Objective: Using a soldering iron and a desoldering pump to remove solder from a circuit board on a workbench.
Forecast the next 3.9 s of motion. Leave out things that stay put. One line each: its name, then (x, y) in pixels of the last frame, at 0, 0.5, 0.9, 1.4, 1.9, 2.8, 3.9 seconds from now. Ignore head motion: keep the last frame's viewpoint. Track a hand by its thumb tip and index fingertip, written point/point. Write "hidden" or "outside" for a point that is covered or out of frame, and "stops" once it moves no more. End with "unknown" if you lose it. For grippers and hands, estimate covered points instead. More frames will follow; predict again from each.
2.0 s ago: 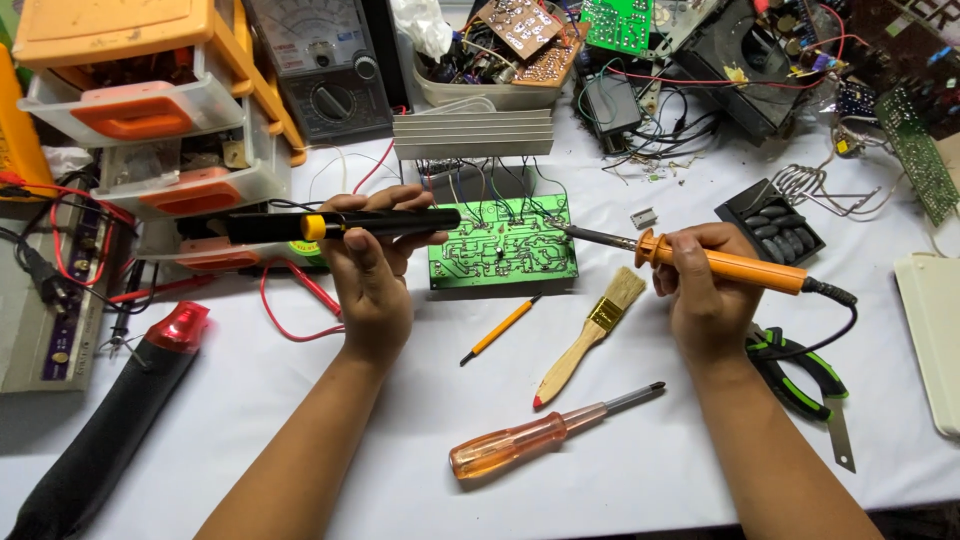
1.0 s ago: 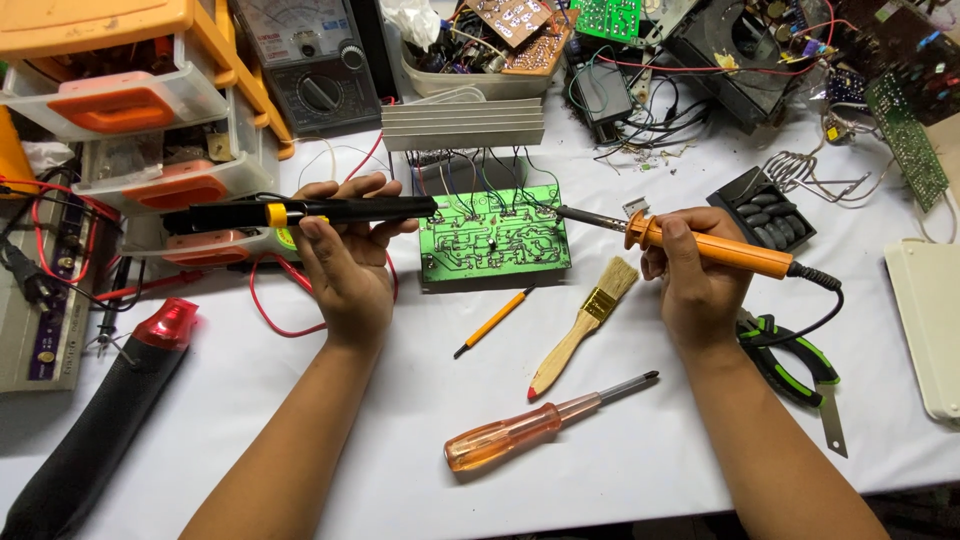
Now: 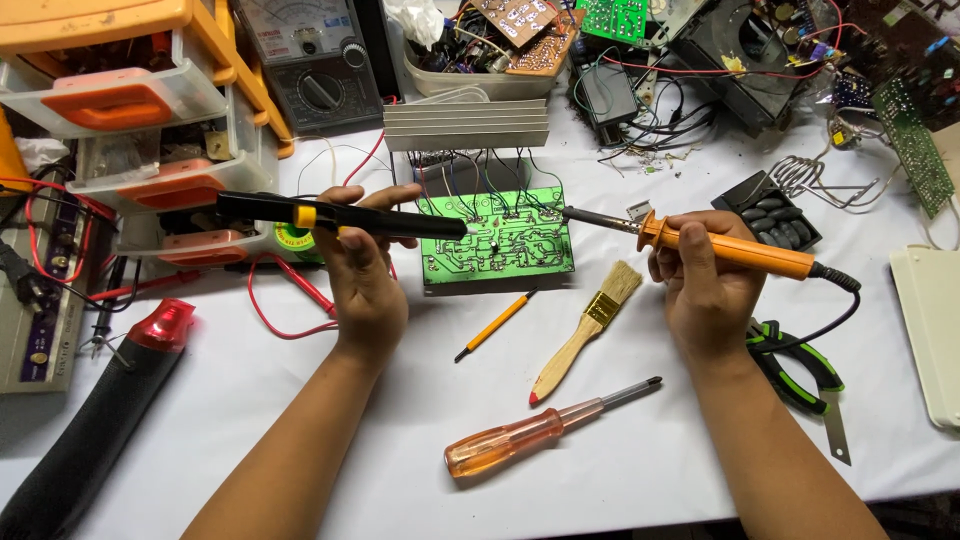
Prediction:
orange soldering iron: (705, 243) (702, 259) (689, 276) (684, 261) (679, 252) (676, 246) (684, 245)
black and yellow desoldering pump: (336, 218) (365, 230) (384, 233) (418, 230) (427, 227) (436, 218) (398, 175)
left hand: (341, 237)/(359, 199) (372, 250)/(393, 208) (391, 254)/(414, 210) (435, 251)/(448, 218) (447, 247)/(458, 218) (457, 239)/(467, 213) (423, 199)/(418, 149)
right hand: (693, 221)/(670, 223) (691, 234)/(666, 245) (675, 252)/(655, 263) (674, 232)/(652, 249) (666, 226)/(644, 242) (665, 217)/(643, 237) (677, 218)/(652, 237)

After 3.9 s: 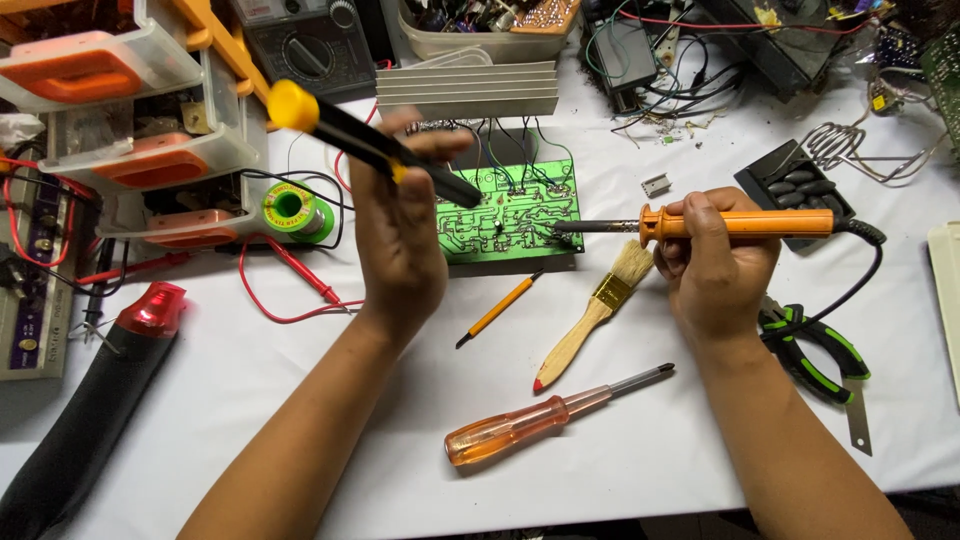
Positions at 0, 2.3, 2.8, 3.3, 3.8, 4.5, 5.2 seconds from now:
orange soldering iron: (705, 225) (703, 233) (696, 237) (694, 235) (739, 225) (727, 220) (723, 222)
black and yellow desoldering pump: (384, 150) outside (423, 101) (413, 115) (363, 36) (435, 64) (430, 74)
left hand: (413, 177)/(408, 119) outside (442, 131)/(452, 90) (434, 140)/(446, 112) (374, 37)/(399, 26) (468, 114)/(447, 73) (419, 121)/(432, 83)
right hand: (698, 194)/(669, 215) (693, 208)/(676, 230) (683, 210)/(669, 231) (681, 210)/(667, 231) (737, 198)/(715, 213) (716, 195)/(698, 208) (716, 194)/(699, 208)

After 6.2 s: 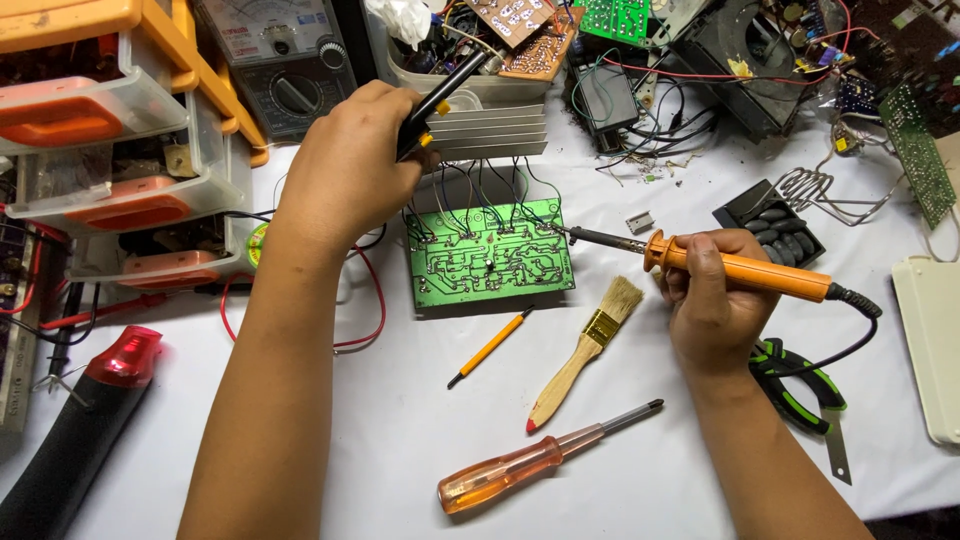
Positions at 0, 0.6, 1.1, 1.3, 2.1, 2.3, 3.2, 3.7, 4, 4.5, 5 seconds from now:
orange soldering iron: (710, 262) (708, 262) (707, 262) (706, 262) (702, 264) (698, 264) (694, 271) (709, 276) (687, 269) stops
right hand: (702, 239)/(685, 249) (703, 239)/(687, 251) (700, 238)/(684, 248) (700, 237)/(686, 247) (694, 240)/(679, 251) (688, 237)/(675, 250) (683, 245)/(672, 255) (699, 250)/(685, 261) (674, 246)/(665, 256) stops

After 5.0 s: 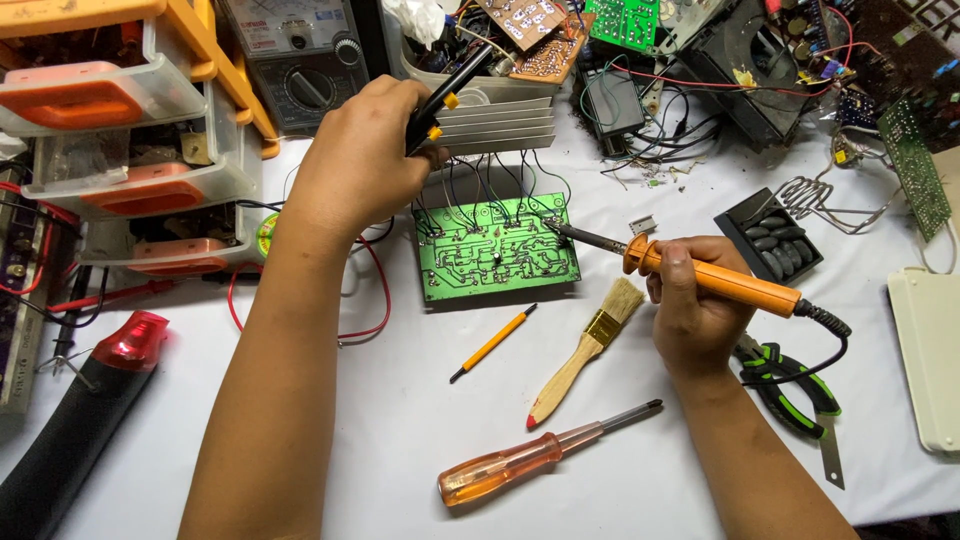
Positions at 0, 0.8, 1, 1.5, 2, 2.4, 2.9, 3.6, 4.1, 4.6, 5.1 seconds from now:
orange soldering iron: (687, 270) (664, 273) (655, 274) (655, 272) (656, 273) (654, 272) (649, 274) (648, 275) (643, 273) stops
right hand: (677, 246)/(665, 254) (650, 252)/(642, 257) (641, 253)/(633, 255) (639, 252)/(632, 255) (638, 253)/(633, 254) (640, 251)/(632, 255) (633, 255)/(628, 255) (633, 259)/(626, 256) (628, 255)/(621, 254) stops

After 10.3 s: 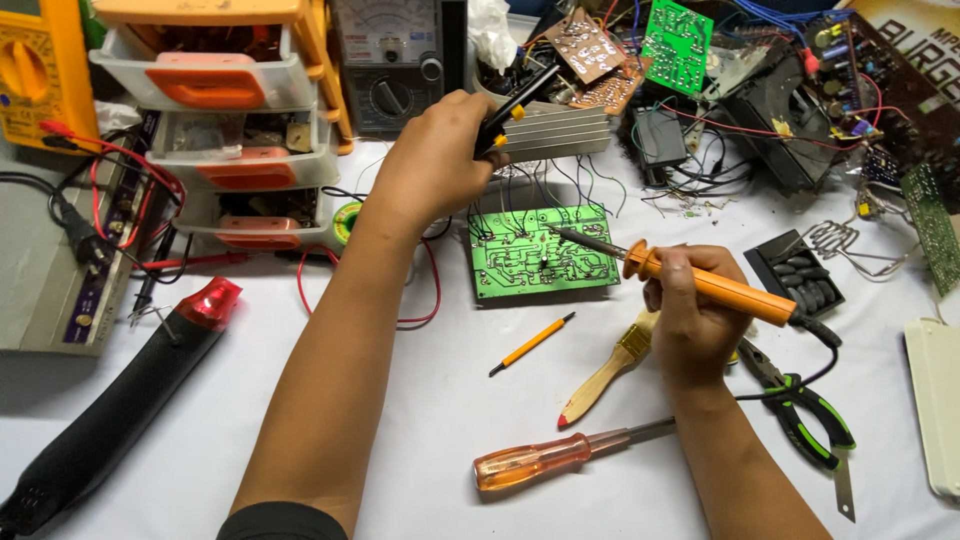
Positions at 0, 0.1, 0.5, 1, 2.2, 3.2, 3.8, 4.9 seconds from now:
orange soldering iron: (686, 276) (688, 277) (670, 274) (673, 276) (653, 275) (653, 275) (651, 276) (654, 266)
right hand: (674, 252)/(663, 265) (678, 252)/(666, 264) (660, 250)/(651, 263) (662, 250)/(653, 265) (643, 253)/(637, 266) (642, 254)/(635, 268) (640, 256)/(635, 267) (640, 247)/(634, 258)

